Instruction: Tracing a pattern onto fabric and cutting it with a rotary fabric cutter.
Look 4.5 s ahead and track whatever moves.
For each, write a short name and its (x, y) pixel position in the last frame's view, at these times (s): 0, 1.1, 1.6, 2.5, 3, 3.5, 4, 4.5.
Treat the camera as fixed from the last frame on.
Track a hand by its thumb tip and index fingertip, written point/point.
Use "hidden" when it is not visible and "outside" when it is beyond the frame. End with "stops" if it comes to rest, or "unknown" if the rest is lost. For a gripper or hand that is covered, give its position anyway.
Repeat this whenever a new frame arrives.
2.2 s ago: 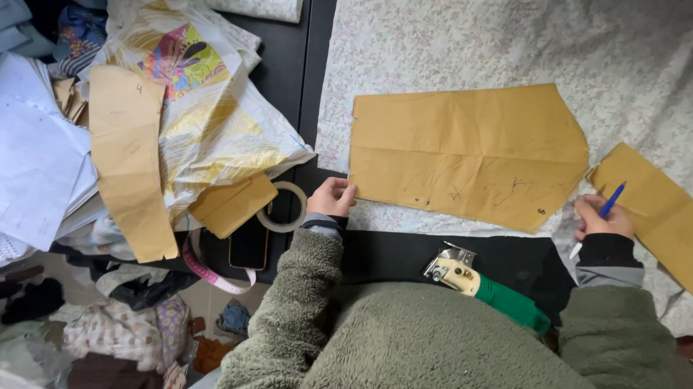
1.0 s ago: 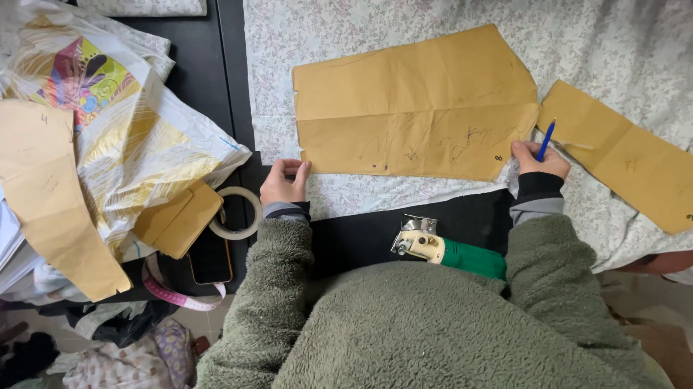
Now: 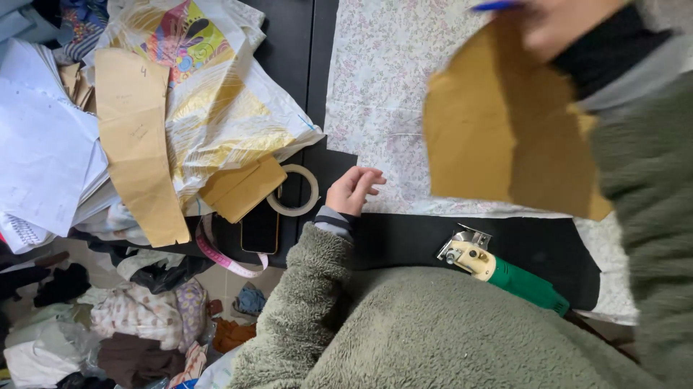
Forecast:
large brown paper sleeve pattern: (509, 130) (479, 136) (486, 131) (491, 126) (492, 125) (477, 131) (477, 134) (484, 136)
blue and white pen: (507, 6) (626, 169) (634, 167) (633, 173) (639, 171) (628, 169) (626, 170) (657, 159)
left hand: (375, 177)/(381, 176) (376, 183)/(364, 183) (374, 175)/(359, 174) (337, 140)/(326, 140) (356, 135)/(344, 126) (377, 148)/(373, 127) (367, 139)/(361, 127) (408, 143)/(418, 135)
right hand: (449, 41)/(440, 33) (585, 168)/(594, 168) (596, 164)/(607, 160) (603, 164)/(609, 163) (605, 162)/(611, 162) (596, 164)/(604, 164) (593, 166)/(602, 164) (633, 164)/(669, 152)

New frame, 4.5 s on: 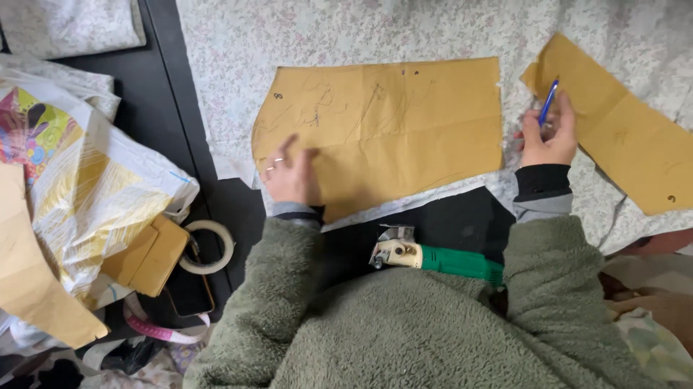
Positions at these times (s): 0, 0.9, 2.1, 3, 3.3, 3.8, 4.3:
blue and white pen: (546, 108) (515, 93) (530, 201) (390, 64) (529, 62) (351, 153) (292, 171)
left hand: (309, 163)/(316, 152) (484, 153)/(483, 72) (477, 162)/(473, 85) (368, 151)/(319, 82) (368, 152)/(318, 82) (375, 202)/(363, 177) (383, 200)/(374, 175)
right hand: (526, 119)/(554, 99) (503, 79)/(508, 70) (520, 180)/(523, 174) (370, 66)/(370, 63) (504, 57)/(504, 55) (342, 167)/(338, 162) (294, 192)/(294, 187)

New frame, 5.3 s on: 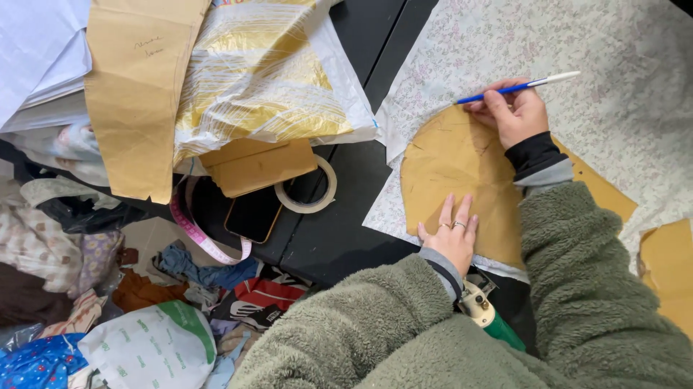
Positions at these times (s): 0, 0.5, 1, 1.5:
blue and white pen: (516, 89) (536, 141) (476, 236) (532, 248)
left hand: (468, 240)/(473, 216) (427, 224)/(439, 209) (410, 225)/(433, 205) (400, 228)/(436, 207)
right hand: (491, 93)/(493, 89) (505, 149)/(504, 142) (456, 238)/(444, 232) (508, 254)/(498, 248)

